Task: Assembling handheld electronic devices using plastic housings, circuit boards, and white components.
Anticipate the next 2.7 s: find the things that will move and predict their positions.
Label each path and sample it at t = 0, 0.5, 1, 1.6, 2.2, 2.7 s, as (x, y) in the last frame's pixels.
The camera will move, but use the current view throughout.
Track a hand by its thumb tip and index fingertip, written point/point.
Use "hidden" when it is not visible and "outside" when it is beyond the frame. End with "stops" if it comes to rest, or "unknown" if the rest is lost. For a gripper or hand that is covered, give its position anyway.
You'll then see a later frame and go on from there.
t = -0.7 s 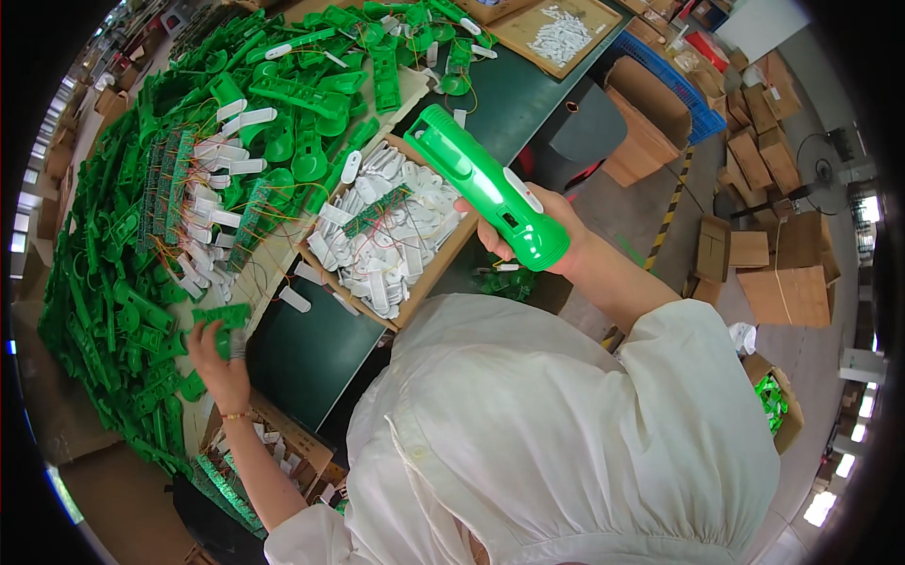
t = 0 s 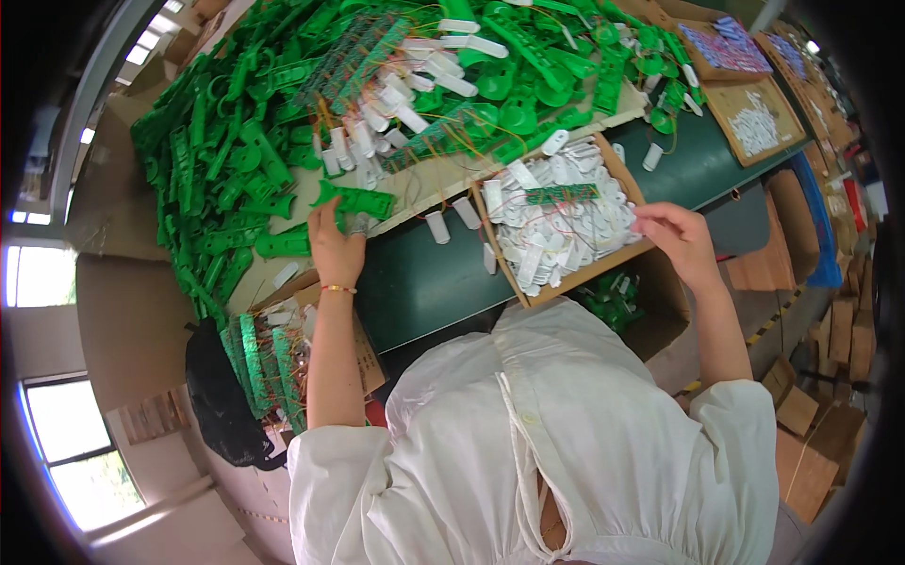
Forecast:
green plastic housing shell: (353, 202) (355, 200) (331, 184) (377, 230) (432, 224) (459, 217)
small white oval plastic piece: (554, 143) (556, 144) (565, 168) (513, 231) (494, 244) (489, 252)
left hand: (350, 232)/(333, 202) (322, 220)/(330, 185) (322, 194)/(333, 174) (342, 228)/(411, 183) (462, 251)/(444, 219) (491, 281)/(427, 209)
right hand: (645, 220)/(634, 209) (574, 146)/(566, 138) (573, 175)/(571, 162) (526, 233)/(526, 222) (504, 242)/(506, 238) (498, 249)/(502, 249)

